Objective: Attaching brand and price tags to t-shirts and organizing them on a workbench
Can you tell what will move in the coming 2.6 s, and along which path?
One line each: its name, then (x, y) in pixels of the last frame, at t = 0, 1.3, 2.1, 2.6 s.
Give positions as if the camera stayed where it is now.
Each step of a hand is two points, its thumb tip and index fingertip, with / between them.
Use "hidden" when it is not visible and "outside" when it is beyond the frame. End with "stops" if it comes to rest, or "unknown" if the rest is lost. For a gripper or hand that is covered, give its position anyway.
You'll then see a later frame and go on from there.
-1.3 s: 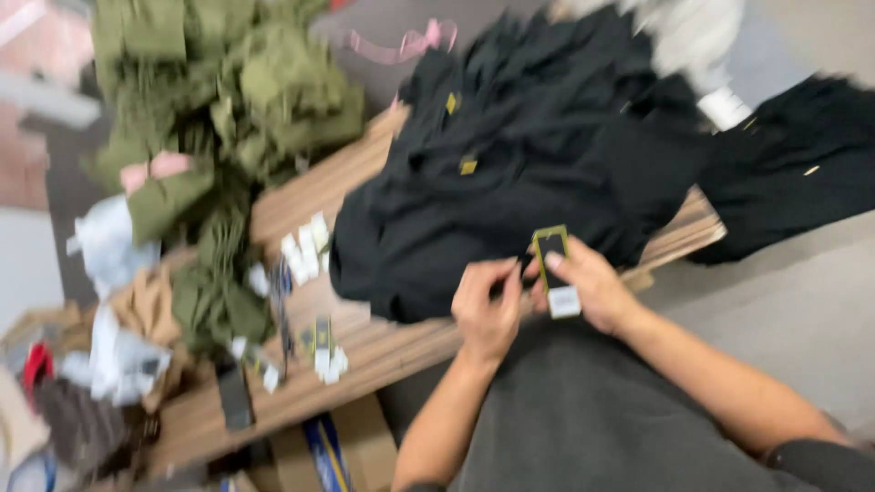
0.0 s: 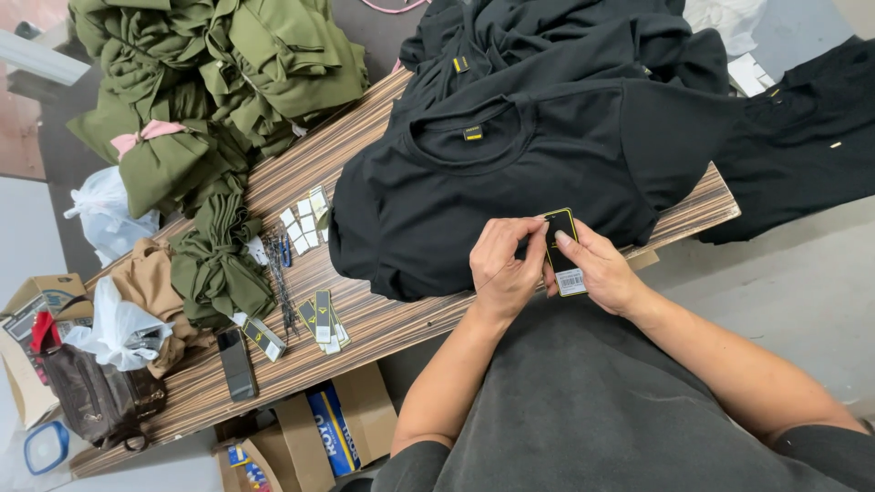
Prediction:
black and yellow hang tag with barcode: (565, 253) (542, 233) (548, 261) (548, 252)
left hand: (547, 223)/(541, 221) (532, 222)/(531, 195) (531, 231)/(533, 207) (525, 227)/(523, 222)
right hand: (557, 236)/(536, 232) (536, 233)/(519, 237) (533, 211)/(531, 227) (529, 209)/(528, 223)

